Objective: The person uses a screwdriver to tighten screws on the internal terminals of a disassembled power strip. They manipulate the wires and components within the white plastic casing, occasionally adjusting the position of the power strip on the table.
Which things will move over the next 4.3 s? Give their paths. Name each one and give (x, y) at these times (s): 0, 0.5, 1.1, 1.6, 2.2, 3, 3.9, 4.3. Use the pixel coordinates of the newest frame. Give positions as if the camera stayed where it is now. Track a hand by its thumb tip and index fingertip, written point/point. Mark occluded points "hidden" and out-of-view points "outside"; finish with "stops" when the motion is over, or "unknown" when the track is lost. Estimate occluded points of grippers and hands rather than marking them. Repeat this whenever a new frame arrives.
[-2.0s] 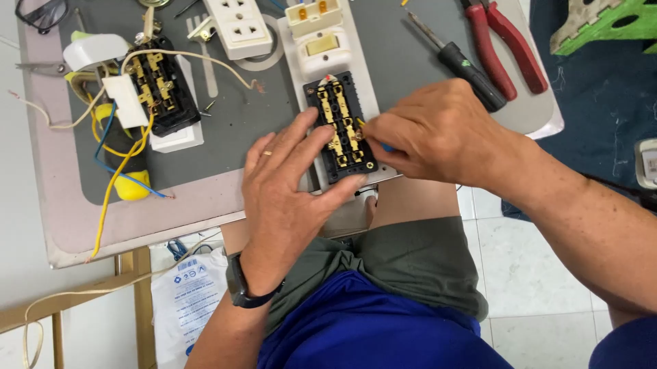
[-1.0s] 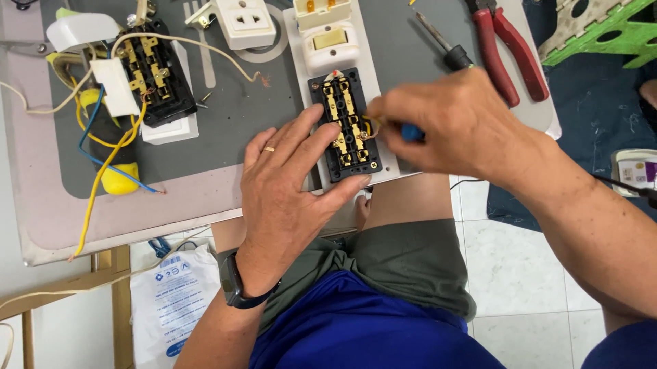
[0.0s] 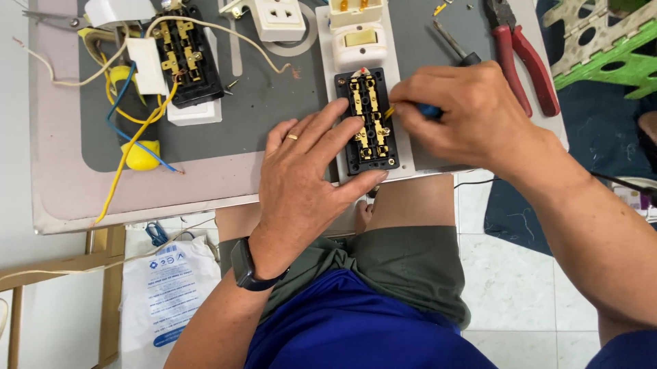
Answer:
black screwdriver with blue cap: (431, 112) (461, 114) (441, 124) (415, 144) (429, 139) (427, 137) (446, 136) (418, 108)
short yellow wire: (389, 112) (397, 110) (403, 113) stops
short blue wire: hidden hidden hidden (361, 132) hidden hidden (343, 131) (343, 129)
left hand: (383, 169)/(356, 122) (382, 173)/(353, 118) (364, 169)/(355, 122) (353, 122)/(334, 138) (338, 126)/(354, 136) (344, 134)/(349, 137) (329, 117)/(334, 140) (332, 118)/(336, 140)
right hand: (398, 96)/(394, 96) (418, 85)/(408, 108) (398, 109)/(379, 94) (371, 144)/(369, 137) (376, 147)/(375, 129) (372, 148)/(375, 129) (398, 124)/(393, 96) (453, 9)/(453, 89)

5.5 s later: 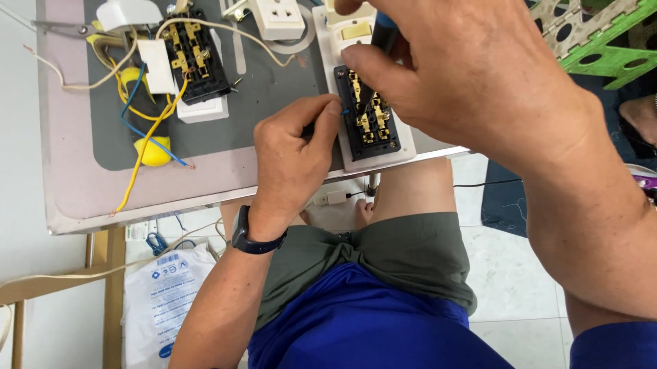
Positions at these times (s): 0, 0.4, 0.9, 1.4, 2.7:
black screwdriver with blue cap: (382, 41) (471, 110) (459, 115) (445, 103) hidden
left hand: (331, 104)/(344, 112) (378, 172)/(367, 70) (381, 169)/(373, 82) (382, 170)/(374, 80) (386, 172)/(375, 83)
right hand: (364, 43)/(361, 13) (476, 59)/(478, 50) (439, 83)/(444, 80) (412, 93)/(386, 81) (452, 43)/(434, 100)

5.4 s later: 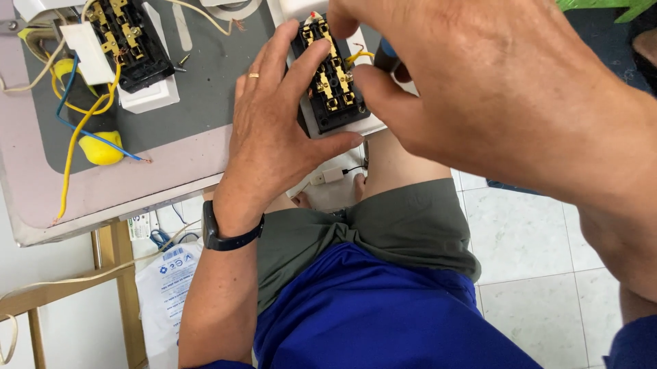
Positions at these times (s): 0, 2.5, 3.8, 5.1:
black screwdriver with blue cap: (385, 57) (404, 60) (402, 69) (416, 71)
right hand: (381, 56)/(358, 31) (505, 32)/(513, 19) (382, 66)/(384, 41) (396, 66)/(370, 28)

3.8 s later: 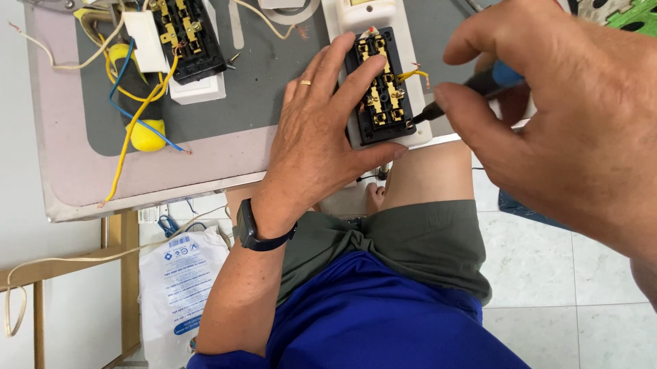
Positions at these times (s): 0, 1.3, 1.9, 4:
black screwdriver with blue cap: (472, 88) (492, 93) (490, 103) (532, 66)
small metal screw: (409, 124) (419, 130) (427, 129) hidden
left hand: (397, 150)/(381, 61) (402, 148)/(382, 59) (408, 149)/(381, 59) (315, 134)/(312, 117)
right hand: (451, 83)/(459, 60) (471, 85)/(453, 46) (459, 105)/(455, 31) (587, 8)/(583, 25)

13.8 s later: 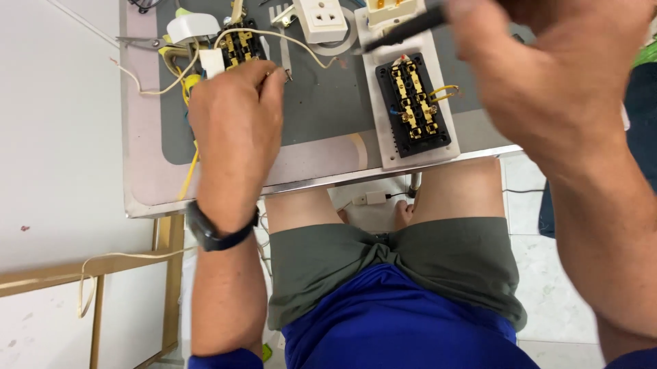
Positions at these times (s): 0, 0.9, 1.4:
black screwdriver with blue cap: (426, 21) (565, 93) (577, 148)
left hand: (275, 80)/(265, 98) (361, 158)/(347, 104) (424, 162)/(435, 50)
right hand: outside/(493, 24) (625, 74)/(623, 60) (579, 97)/(572, 81)

